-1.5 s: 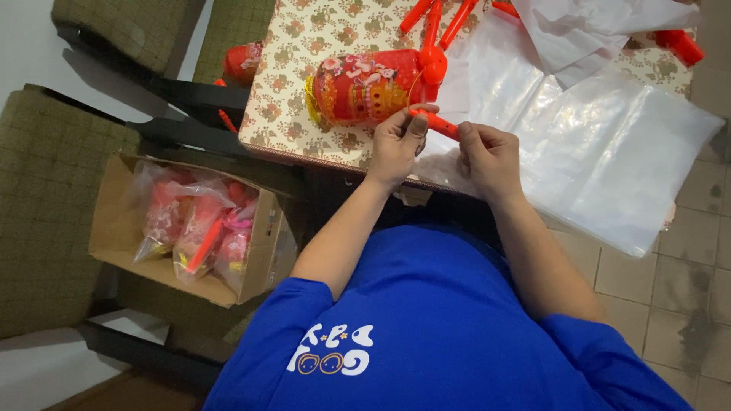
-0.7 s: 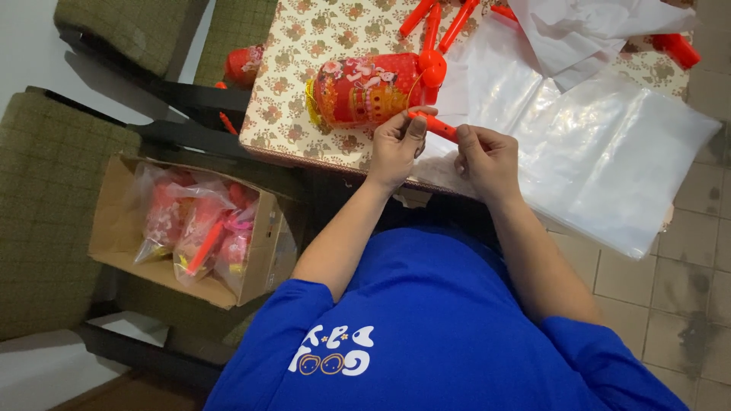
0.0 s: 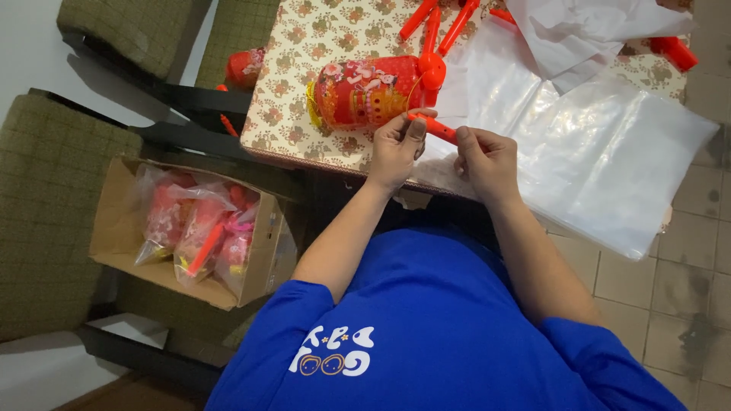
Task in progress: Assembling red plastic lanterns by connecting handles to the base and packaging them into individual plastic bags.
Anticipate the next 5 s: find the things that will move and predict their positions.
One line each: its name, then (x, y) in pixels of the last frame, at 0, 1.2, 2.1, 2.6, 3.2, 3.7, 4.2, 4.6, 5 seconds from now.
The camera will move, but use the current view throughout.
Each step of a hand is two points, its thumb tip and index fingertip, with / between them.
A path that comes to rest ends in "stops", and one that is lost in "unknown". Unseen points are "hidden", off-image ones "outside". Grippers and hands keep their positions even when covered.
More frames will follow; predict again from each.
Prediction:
red tube handle: (449, 135) (448, 130) (448, 131) (447, 131) (446, 130) (449, 127) (449, 129) (449, 131) (460, 123)
left hand: (422, 119)/(434, 115) (414, 116)/(429, 109) (413, 118)/(427, 110) (411, 118)/(426, 109) (409, 117)/(425, 109) (409, 116)/(425, 107) (409, 115)/(425, 107) (410, 116)/(425, 106) (405, 107)/(415, 96)
right hand: (461, 129)/(451, 134) (454, 131)/(456, 126) (452, 134)/(455, 126) (452, 131)/(453, 123) (462, 129)/(453, 127) (449, 133)/(458, 121) (447, 134)/(460, 116) (453, 132)/(459, 120) (455, 130)/(466, 117)

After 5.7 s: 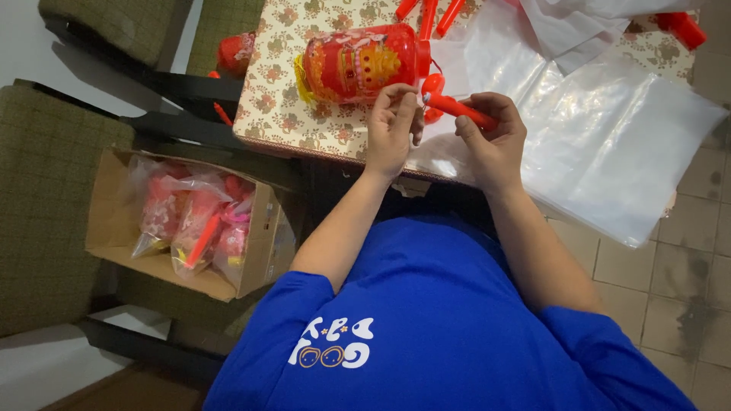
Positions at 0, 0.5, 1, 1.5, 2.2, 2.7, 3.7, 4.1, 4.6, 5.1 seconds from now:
red tube handle: (460, 110) (461, 88) (483, 66) (494, 80) (462, 102) (461, 99) (466, 99) stops
pair of blue batteries: (426, 98) (412, 132) (411, 124) (411, 130) (269, 117) (276, 99) (286, 71) (285, 71) (280, 73) (279, 77)
left hand: (411, 97)/(416, 95) (415, 99)/(431, 107) (407, 96)/(436, 103) (418, 110)/(438, 108) (286, 98)/(291, 98) (282, 103)/(293, 83) (286, 82)/(302, 55) (290, 80)/(290, 50) (285, 83)/(284, 56) (284, 87)/(281, 50)
right hand: (459, 118)/(472, 101) (455, 94)/(467, 66) (483, 66)/(492, 41) (497, 74)/(506, 53) (459, 102)/(472, 78) (460, 97)/(471, 78) (465, 98)/(474, 78) stops

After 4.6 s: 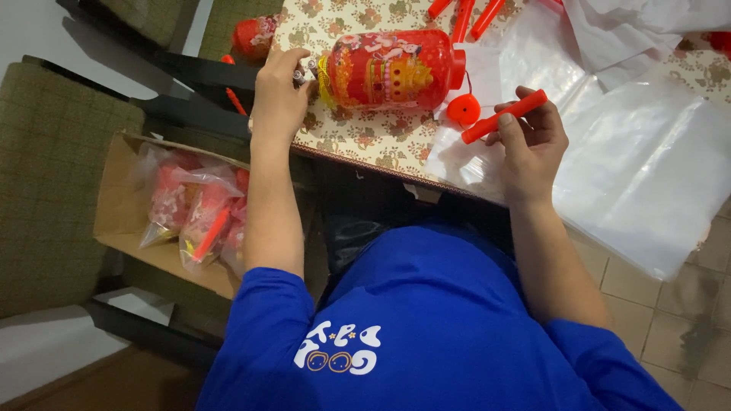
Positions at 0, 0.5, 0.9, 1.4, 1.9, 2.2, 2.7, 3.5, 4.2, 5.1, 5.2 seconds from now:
red tube handle: (504, 116) (505, 116) (512, 117) (562, 114) (593, 108) (557, 106) (513, 121) (472, 136) (483, 136) stops
small red handle cap: (507, 138) (507, 138) (507, 138) (507, 138) (510, 122) (512, 112) (483, 112) (455, 104) (461, 108) stops
left hand: (308, 82)/(310, 54) (306, 87)/(307, 47) (308, 97)/(266, 36) (487, 134)/(503, 111) (526, 129)/(536, 95) (514, 117)/(521, 97) (479, 125)/(481, 104) (453, 100)/(429, 77) (456, 103)/(430, 72) (460, 98)/(461, 81) (462, 100)/(463, 82)
right hand: (505, 115)/(515, 96) (506, 115)/(516, 95) (512, 114)/(524, 96) (577, 117)/(581, 111) (599, 121)/(604, 123) (558, 119)/(566, 108) (525, 131)/(521, 112) (474, 153)/(476, 129) (477, 143)/(491, 132) (481, 137)/(494, 130) (480, 137)/(497, 130)

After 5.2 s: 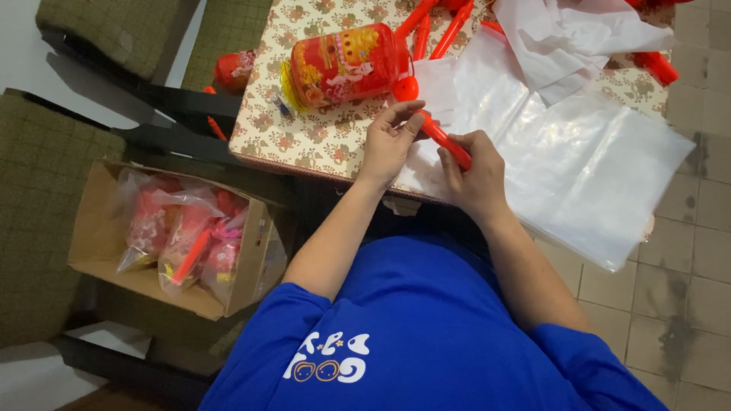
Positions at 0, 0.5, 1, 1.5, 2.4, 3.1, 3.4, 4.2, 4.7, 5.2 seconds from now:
red tube handle: (447, 143) (449, 145) (443, 145) (439, 145) (437, 145) (434, 143) (435, 142) (429, 150) (428, 150) (433, 145)
left hand: (423, 114)/(423, 99) (423, 113)/(423, 100) (421, 116)/(424, 103) (418, 116)/(428, 109) (414, 116)/(425, 111) (411, 114)/(422, 111) (409, 112)/(420, 110) (407, 116)/(417, 115) (408, 114)/(413, 116) (415, 117)/(399, 98)
right hand: (443, 147)/(457, 140) (443, 148)/(455, 144) (436, 149)/(451, 145) (439, 147)/(445, 153) (438, 147)/(444, 153) (436, 148)/(444, 146) (429, 153)/(444, 152) (427, 158)/(440, 169) (424, 163)/(436, 166) (426, 155)/(441, 162)

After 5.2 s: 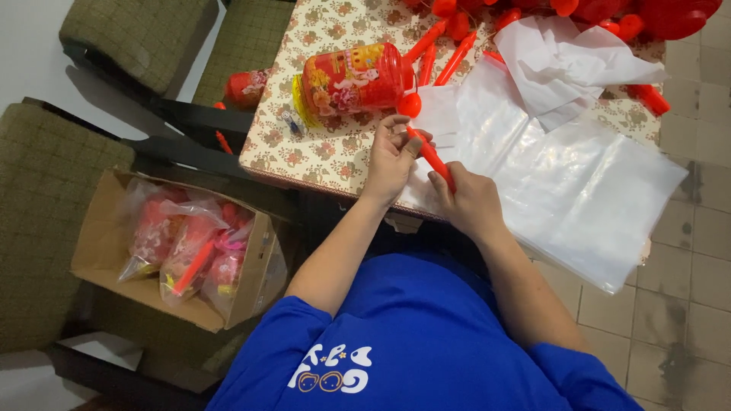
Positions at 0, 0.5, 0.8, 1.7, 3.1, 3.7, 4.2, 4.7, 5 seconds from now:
red decorated lantern: (352, 81) (352, 81) (352, 81) (352, 81) (357, 96) (424, 122) (422, 152) (407, 153) (404, 151)
red tube handle: (437, 164) (434, 164) (438, 165) (439, 161) (467, 147) (485, 141) (462, 138) (448, 152) (444, 150)
small red handle cap: (417, 137) (415, 137) (418, 138) (417, 129) (461, 124) (489, 116) (466, 113) (453, 118) (449, 116)
left hand: (421, 137)/(406, 119) (419, 137)/(412, 122) (417, 137)/(407, 117) (417, 130)/(417, 124) (359, 123)/(369, 58) (443, 141)/(395, 72) (403, 147)/(402, 114) (394, 146)/(394, 115) (389, 137)/(412, 134)
right hand: (430, 174)/(445, 181) (430, 171)/(447, 191) (435, 173)/(443, 182) (439, 169)/(443, 164) (462, 159)/(470, 143) (482, 156)/(482, 132) (459, 164)/(479, 127) (448, 172)/(463, 132) (446, 176)/(458, 132)

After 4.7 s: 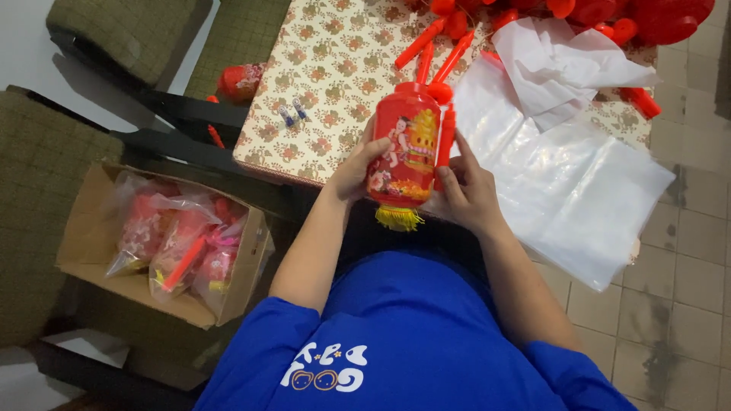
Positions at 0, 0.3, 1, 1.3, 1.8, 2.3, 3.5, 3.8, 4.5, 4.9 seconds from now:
red decorated lantern: (404, 148) (401, 146) (403, 151) (407, 152) (416, 157) (482, 129) (505, 116) (507, 108) (503, 107) (504, 132)
red tube handle: (444, 148) (441, 147) (444, 147) (447, 142) (456, 141) (515, 150) hidden hidden hidden hidden
small red handle cap: (450, 114) (447, 113) (450, 111) (452, 107) (456, 100) hidden hidden hidden hidden hidden
folded white tissue: hidden hidden hidden hidden hidden (417, 109) (342, 96) stops
clear plastic bag: (537, 168) (537, 168) (537, 168) (537, 168) (537, 168) (537, 168) (543, 177) (546, 173) (543, 173) (502, 161)
left hand: (391, 142)/(391, 110) (386, 132)/(409, 129) (387, 151)/(397, 113) (395, 157)/(388, 107) (390, 173)/(395, 102) (440, 179)/(463, 150) (451, 210)/(452, 173) (436, 194)/(439, 178) (424, 154)/(418, 158) (396, 132)/(392, 143)
right hand: (444, 169)/(460, 129) (442, 172)/(454, 129) (446, 177)/(458, 131) (442, 172)/(457, 123) (413, 192)/(465, 112) (486, 166)/(526, 102) (514, 150)/(538, 95) (515, 143)/(541, 85) (514, 147)/(535, 77) (510, 169)/(540, 105)

